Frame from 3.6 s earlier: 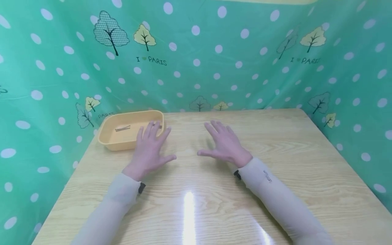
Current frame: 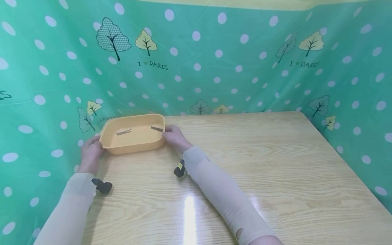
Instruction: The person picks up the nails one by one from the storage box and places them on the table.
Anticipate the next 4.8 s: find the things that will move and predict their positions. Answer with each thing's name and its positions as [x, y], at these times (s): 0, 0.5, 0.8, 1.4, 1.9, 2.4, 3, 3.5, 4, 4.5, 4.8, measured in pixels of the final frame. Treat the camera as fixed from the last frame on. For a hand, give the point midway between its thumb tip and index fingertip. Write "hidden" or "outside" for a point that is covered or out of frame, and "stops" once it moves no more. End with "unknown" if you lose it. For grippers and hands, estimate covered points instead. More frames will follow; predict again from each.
orange plastic storage box: [133, 133] [133, 134] [133, 134] [135, 134] [138, 134] [142, 135] [146, 135] [150, 135] [153, 135] [156, 136] [158, 136]
right hand: [160, 133] [160, 133] [160, 133] [162, 134] [165, 133] [168, 134] [173, 134] [177, 135] [180, 135] [183, 135] [185, 136]

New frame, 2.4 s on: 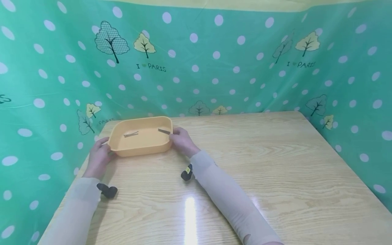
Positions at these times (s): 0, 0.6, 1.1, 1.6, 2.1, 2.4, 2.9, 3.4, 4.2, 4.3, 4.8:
orange plastic storage box: [141, 136] [145, 136] [149, 136] [152, 136] [155, 137] [156, 137] [159, 136] [162, 136] [167, 136] [168, 136] [171, 136]
left hand: [104, 143] [109, 142] [113, 143] [116, 142] [119, 142] [121, 142] [124, 141] [128, 141] [132, 141] [133, 141] [136, 141]
right hand: [167, 135] [172, 135] [176, 136] [179, 136] [182, 136] [184, 136] [187, 136] [190, 137] [194, 136] [195, 136] [198, 136]

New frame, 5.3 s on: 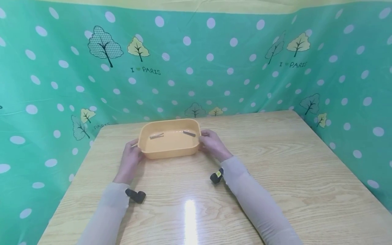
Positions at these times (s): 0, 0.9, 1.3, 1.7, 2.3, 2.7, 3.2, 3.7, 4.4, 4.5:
orange plastic storage box: [169, 139] [174, 138] [176, 138] [178, 138] [182, 139] [184, 139] [186, 139] stops
left hand: [135, 144] [141, 144] [143, 144] [145, 144] [149, 145] [150, 144] [152, 144] stops
right hand: [197, 138] [202, 138] [204, 138] [206, 138] [209, 138] [210, 138] [213, 138] stops

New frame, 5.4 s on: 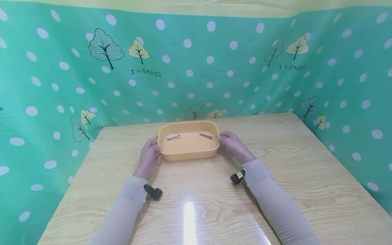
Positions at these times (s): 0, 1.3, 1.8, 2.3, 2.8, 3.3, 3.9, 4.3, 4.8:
right hand: [217, 139] [180, 123] [173, 130] [171, 135] [162, 137] [161, 137] [161, 138] [162, 137] [169, 137]

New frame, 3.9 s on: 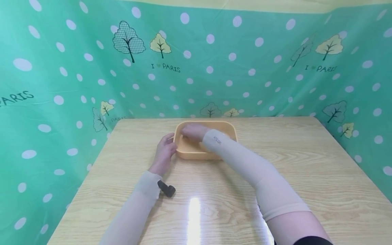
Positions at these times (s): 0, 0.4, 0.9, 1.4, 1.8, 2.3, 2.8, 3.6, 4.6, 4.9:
right hand: [177, 134] [177, 134] [185, 134] [191, 129] [195, 127] [203, 127] [213, 132] [232, 132] [245, 136] [245, 139]

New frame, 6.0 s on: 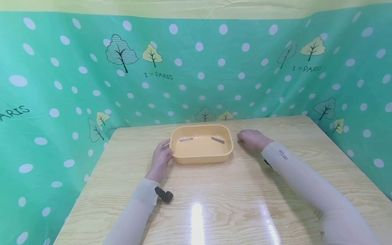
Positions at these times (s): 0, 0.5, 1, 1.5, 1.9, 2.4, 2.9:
right hand: [239, 143] [239, 142] [239, 137] [235, 128] [223, 124] [212, 125] [200, 129]

